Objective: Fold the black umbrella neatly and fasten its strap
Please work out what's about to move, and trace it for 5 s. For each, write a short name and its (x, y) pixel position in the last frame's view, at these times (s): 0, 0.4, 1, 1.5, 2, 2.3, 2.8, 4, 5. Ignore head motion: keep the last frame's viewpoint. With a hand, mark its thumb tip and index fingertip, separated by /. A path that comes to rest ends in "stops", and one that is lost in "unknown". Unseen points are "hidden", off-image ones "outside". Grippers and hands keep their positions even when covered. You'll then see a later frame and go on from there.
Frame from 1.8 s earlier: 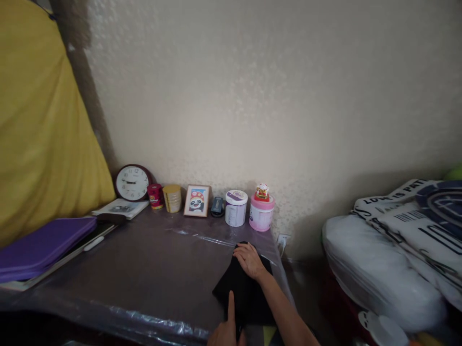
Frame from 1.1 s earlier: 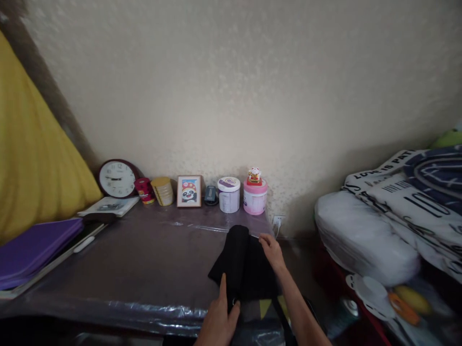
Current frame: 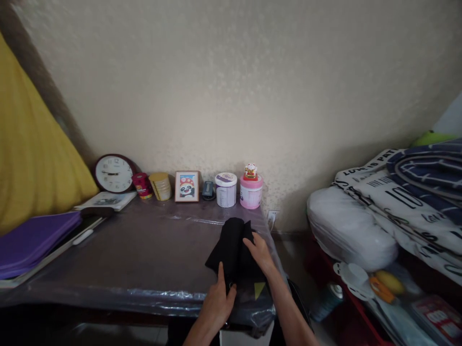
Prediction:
right hand: (246, 239)/(245, 235) (229, 241)/(232, 235) (224, 243)/(226, 238) (218, 246)/(218, 253) (228, 256)/(221, 256) (227, 236)/(221, 237) (243, 221)/(241, 219) (245, 237)/(244, 231) (226, 240)/(227, 233)

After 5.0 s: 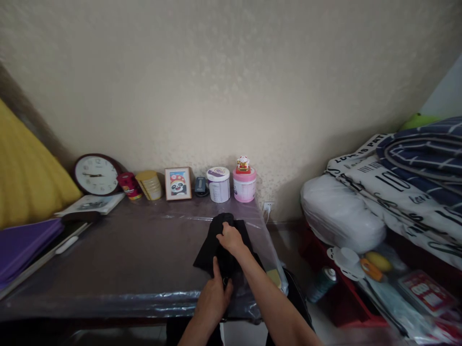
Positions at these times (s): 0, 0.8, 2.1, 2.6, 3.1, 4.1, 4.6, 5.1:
right hand: (221, 235)/(222, 228) (214, 239)/(214, 231) (242, 219)/(239, 216) (237, 231)/(237, 235) (235, 233)/(239, 238) (233, 218)/(232, 217) (224, 222)/(226, 216) (217, 230)/(215, 224)

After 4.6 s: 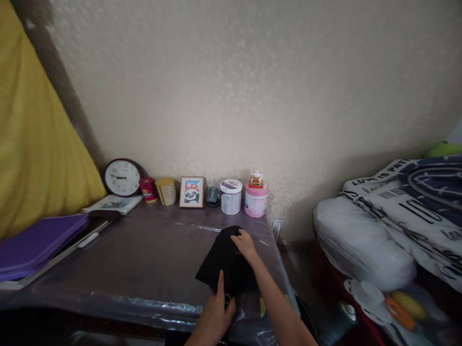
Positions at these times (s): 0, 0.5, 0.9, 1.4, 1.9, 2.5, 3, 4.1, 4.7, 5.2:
black folding umbrella: (229, 260) (229, 262) (229, 262) (228, 261) (230, 262) (230, 260) (231, 261) (243, 263) stops
left hand: (231, 298)/(220, 272) (231, 299)/(220, 274) (232, 297)/(215, 271) (231, 299)/(221, 273) (232, 302)/(222, 274) (229, 302)/(231, 273) (240, 303)/(224, 272) (253, 303)/(246, 295) (259, 317)/(258, 317) (255, 318)/(245, 294)
right hand: (233, 236)/(235, 230) (226, 243)/(224, 236) (226, 254)/(221, 251) (229, 259)/(221, 255) (240, 232)/(243, 226) (228, 250)/(242, 239) (230, 253)/(244, 240) (249, 246)/(250, 243) (247, 249)/(250, 240) (244, 249)/(251, 240)

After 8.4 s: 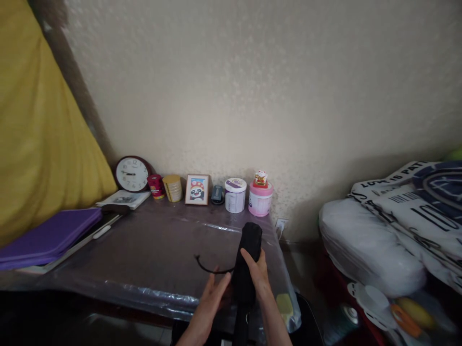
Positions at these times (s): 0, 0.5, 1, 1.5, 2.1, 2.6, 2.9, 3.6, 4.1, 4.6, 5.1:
black folding umbrella: (245, 269) (242, 270) (241, 266) (244, 266) (244, 269) (245, 269) (243, 268) (241, 267) (235, 271) stops
left hand: (229, 272)/(220, 264) (222, 265)/(224, 270) unknown
right hand: (244, 249)/(254, 244) (241, 250)/(247, 245) (243, 249)/(246, 242) (242, 250)/(250, 242) (244, 250)/(247, 245) (249, 249)/(245, 248) (241, 252)/(247, 245) (242, 251)/(249, 244) (236, 258)/(238, 250) (243, 261)/(242, 267) (237, 260)/(235, 266)

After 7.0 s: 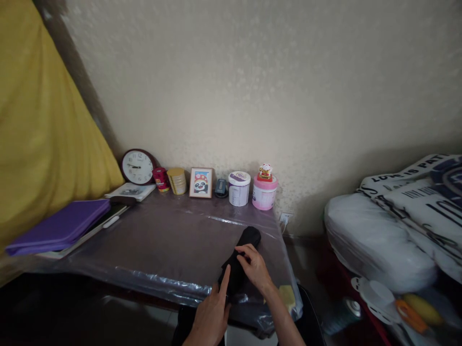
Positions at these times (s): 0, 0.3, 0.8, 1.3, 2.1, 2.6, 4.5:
black folding umbrella: (238, 260) (238, 261) (238, 260) (237, 260) (237, 257) (228, 253) (264, 252)
left hand: (222, 304)/(227, 269) (224, 303)/(226, 268) (224, 304)/(227, 267) (225, 300)/(224, 266) (221, 289)/(223, 264) (211, 272)/(203, 256) (220, 302)/(220, 309)
right hand: (241, 256)/(235, 250) (240, 255)/(234, 249) (239, 253)/(235, 254) (249, 254)/(246, 256) (269, 263)/(266, 265) (267, 264)/(264, 265) unknown

